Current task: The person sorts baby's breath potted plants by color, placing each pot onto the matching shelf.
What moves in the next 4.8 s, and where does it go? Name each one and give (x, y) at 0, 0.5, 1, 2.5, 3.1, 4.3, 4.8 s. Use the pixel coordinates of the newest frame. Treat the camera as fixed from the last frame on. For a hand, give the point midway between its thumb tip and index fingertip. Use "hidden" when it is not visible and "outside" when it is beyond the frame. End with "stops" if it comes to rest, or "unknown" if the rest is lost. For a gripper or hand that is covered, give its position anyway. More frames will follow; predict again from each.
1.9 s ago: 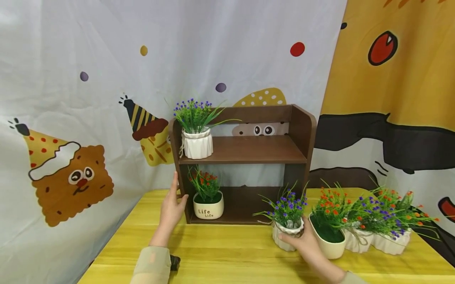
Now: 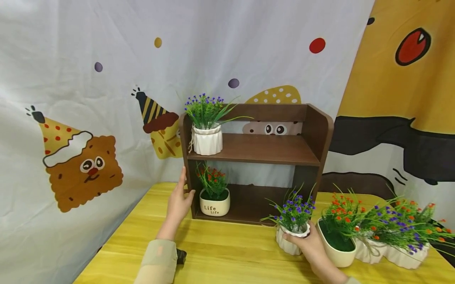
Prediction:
white ribbed pot with purple flowers: (293, 230) (290, 231) (287, 225) (289, 204) (289, 196) (280, 147) (266, 131)
right hand: (294, 227) (293, 227) (290, 222) (290, 201) (289, 191) (280, 143) (266, 126)

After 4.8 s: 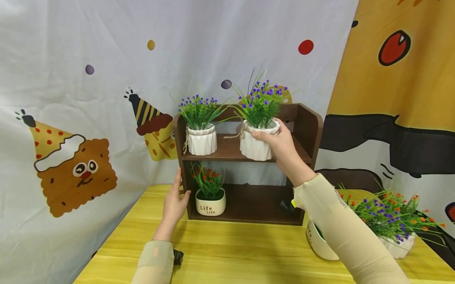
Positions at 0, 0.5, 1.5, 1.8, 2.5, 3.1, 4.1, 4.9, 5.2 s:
white ribbed pot with purple flowers: (259, 130) (250, 125) (241, 127) (238, 129) stops
right hand: (259, 125) (250, 117) (242, 121) (239, 122) (237, 125) (237, 127) (247, 130) (264, 201) (278, 230)

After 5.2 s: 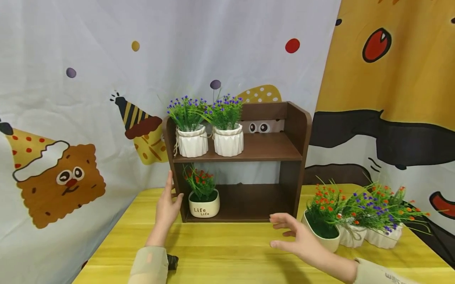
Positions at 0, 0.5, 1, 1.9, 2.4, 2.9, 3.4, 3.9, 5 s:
cream 'Life' pot with orange flowers: (321, 225) (321, 225) (321, 225) (319, 225) (317, 225) (315, 225) (311, 227) (300, 227) (282, 223)
right hand: (272, 228) (312, 241) (337, 240) (329, 231) (325, 230) (323, 228) (317, 229) (306, 232) (288, 227)

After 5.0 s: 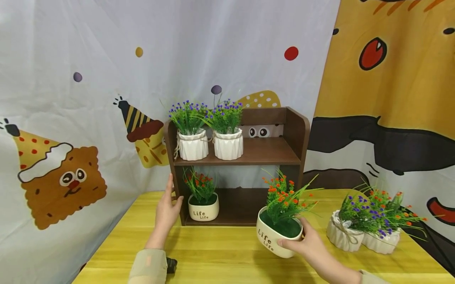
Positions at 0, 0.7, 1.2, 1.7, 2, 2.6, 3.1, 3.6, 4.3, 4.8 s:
cream 'Life' pot with orange flowers: (280, 225) (265, 226) (255, 223) (250, 215) (247, 211) (242, 201) (239, 197) stops
right hand: (286, 230) (272, 231) (262, 230) (256, 221) (253, 217) (247, 205) (244, 201) stops

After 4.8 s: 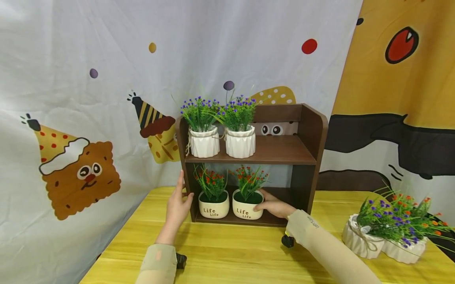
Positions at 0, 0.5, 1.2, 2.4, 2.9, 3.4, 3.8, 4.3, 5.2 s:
white ribbed pot with purple flowers: (366, 233) (366, 233) (366, 233) (366, 233) (366, 233) (368, 232) (368, 233) (368, 232) (365, 223)
right hand: (253, 198) (256, 199) (282, 217) (375, 261) unknown

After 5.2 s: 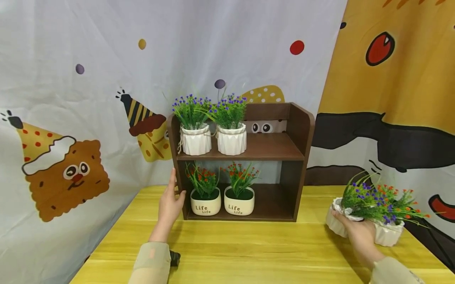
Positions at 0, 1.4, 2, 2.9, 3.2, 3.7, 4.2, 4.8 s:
white ribbed pot with purple flowers: (349, 214) (348, 190) (347, 183) (339, 170) (334, 161) (327, 148) (314, 133) (297, 120)
right hand: (349, 208) (346, 190) (345, 179) (337, 168) (332, 156) (321, 147) (310, 131) (294, 116)

